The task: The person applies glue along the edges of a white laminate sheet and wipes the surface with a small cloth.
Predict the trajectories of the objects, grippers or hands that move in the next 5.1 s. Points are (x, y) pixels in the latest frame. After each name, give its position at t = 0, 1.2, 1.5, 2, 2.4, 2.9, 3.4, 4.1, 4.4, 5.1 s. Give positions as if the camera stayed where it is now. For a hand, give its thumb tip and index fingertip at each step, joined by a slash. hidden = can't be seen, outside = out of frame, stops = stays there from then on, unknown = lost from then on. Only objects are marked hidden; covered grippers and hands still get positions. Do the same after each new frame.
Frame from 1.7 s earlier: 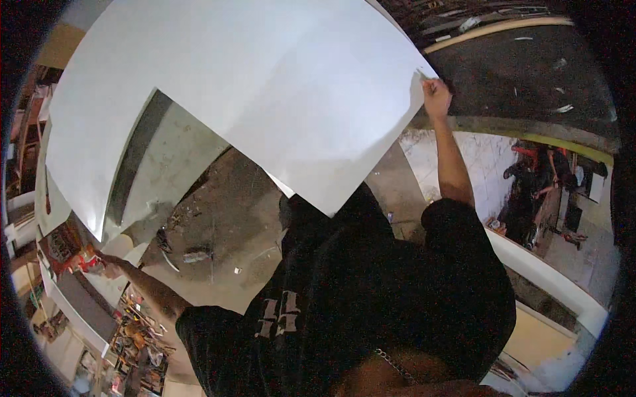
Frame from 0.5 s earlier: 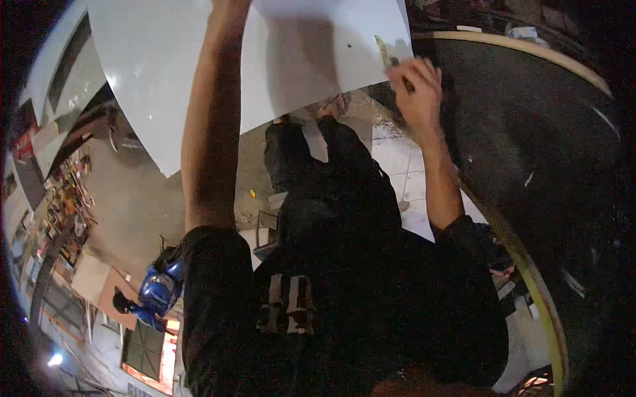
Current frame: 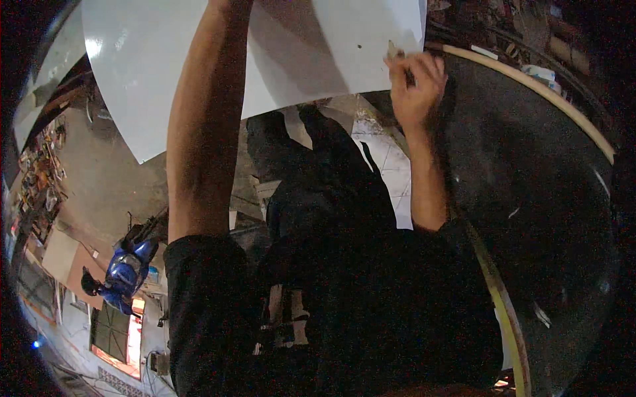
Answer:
small grey cloth: (396, 56) (410, 90) (400, 59) (394, 85) (400, 56) (398, 53) (395, 77) (392, 82) (393, 78) (399, 83)
right hand: (388, 63)/(393, 63) (411, 76)/(419, 72) (395, 66)/(405, 69) (392, 77)/(401, 81) (392, 57)/(405, 60) (389, 61)/(399, 62) (391, 70)/(400, 74) (384, 73)/(396, 77) (384, 72)/(397, 79) (405, 78)/(411, 79)

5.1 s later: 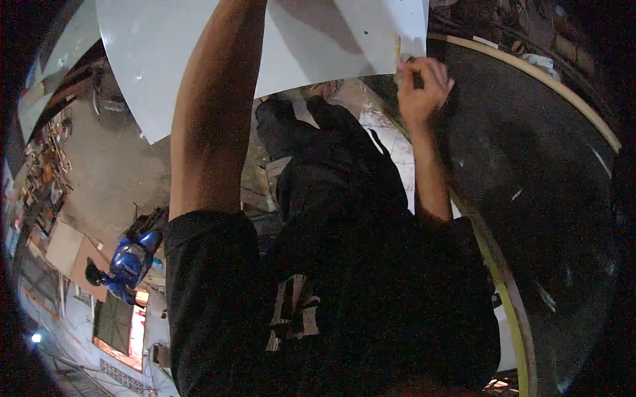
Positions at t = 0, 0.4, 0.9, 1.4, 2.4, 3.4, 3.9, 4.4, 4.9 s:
small grey cloth: (402, 66) (408, 68) (415, 72) (407, 76) (415, 56) (407, 81) (410, 58) (410, 54) (415, 49)
right hand: (408, 61)/(414, 62) (413, 59)/(419, 62) (411, 74)/(420, 78) (391, 74)/(398, 74) (403, 61)/(409, 69) (403, 78)/(410, 79) (405, 57)/(409, 60) (405, 55)/(411, 61) (418, 46)/(423, 52)

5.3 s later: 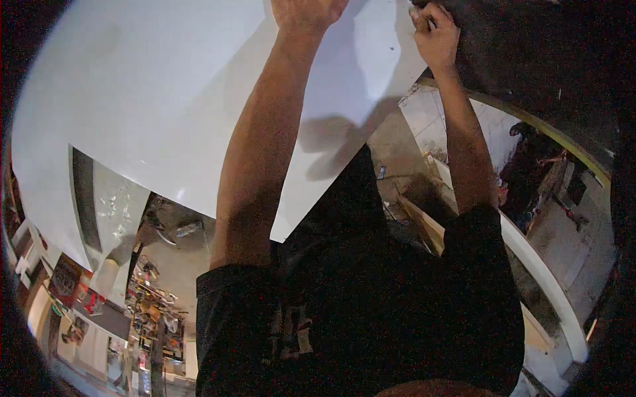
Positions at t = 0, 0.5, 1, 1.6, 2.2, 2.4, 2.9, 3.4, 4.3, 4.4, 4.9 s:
small grey cloth: (414, 13) (405, 39) (410, 24) (413, 19) (410, 17) (403, 39) (406, 20) (407, 44) (413, 50) (415, 50) (416, 27)
right hand: (414, 20)/(417, 23) (405, 35)/(411, 39) (409, 29)/(415, 33) (409, 27)/(416, 28) (409, 26)/(415, 28) (401, 37)/(412, 41) (403, 32)/(413, 36) (405, 43)/(411, 44) (412, 61)/(416, 55) (410, 56)/(414, 52) (411, 40)/(410, 41)

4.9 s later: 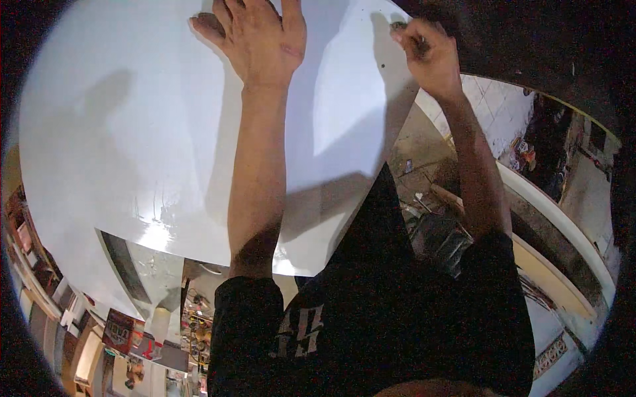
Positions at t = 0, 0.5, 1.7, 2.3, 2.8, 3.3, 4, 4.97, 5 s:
small grey cloth: (399, 28) (393, 33) (396, 52) (406, 52) (410, 32) (408, 40) (404, 35) (402, 48) (401, 49)
right hand: (397, 45)/(397, 47) (394, 50)/(396, 50) (398, 48)/(407, 51) (405, 49)/(415, 53) (407, 44)/(415, 42) stops

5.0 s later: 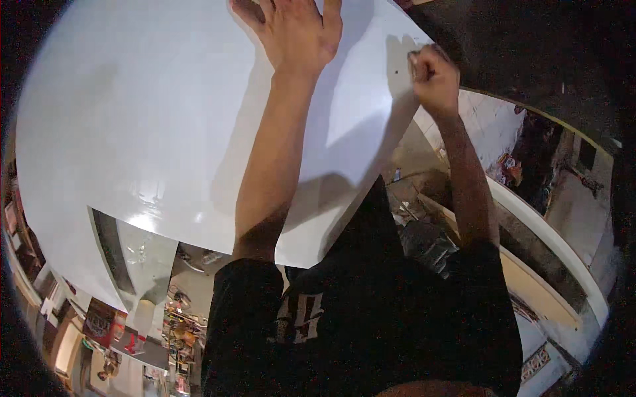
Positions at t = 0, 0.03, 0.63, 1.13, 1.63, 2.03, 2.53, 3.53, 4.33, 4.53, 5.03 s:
small grey cloth: (413, 58) (412, 58) (408, 58) (412, 50) (413, 42) (411, 59) (419, 47) (418, 54) (422, 49) (416, 64) hidden
right hand: (413, 49)/(423, 53) (412, 52)/(422, 56) (407, 52)/(417, 55) (411, 50)/(420, 52) (411, 47)/(419, 48) (409, 52)/(416, 52) (417, 50)/(426, 53) (417, 54)/(425, 56) (421, 55)/(426, 53) (419, 62)/(422, 58) (416, 56)/(418, 50)

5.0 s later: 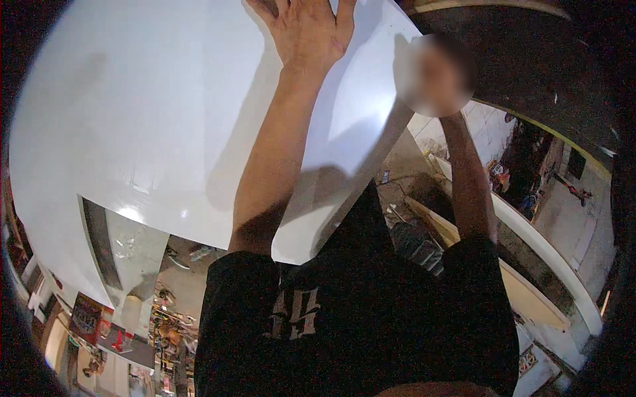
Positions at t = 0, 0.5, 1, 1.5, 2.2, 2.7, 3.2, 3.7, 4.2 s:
small grey cloth: hidden hidden hidden (427, 62) (425, 61) (426, 62) (433, 61) (431, 66) (428, 80)
right hand: (419, 62)/(421, 56) (423, 63)/(427, 61) (421, 66)/(427, 68) (425, 66)/(430, 66) (423, 64)/(428, 64) (425, 62)/(430, 63) (434, 57)/(438, 56) (423, 79)/(425, 63) (429, 98)/(432, 85)

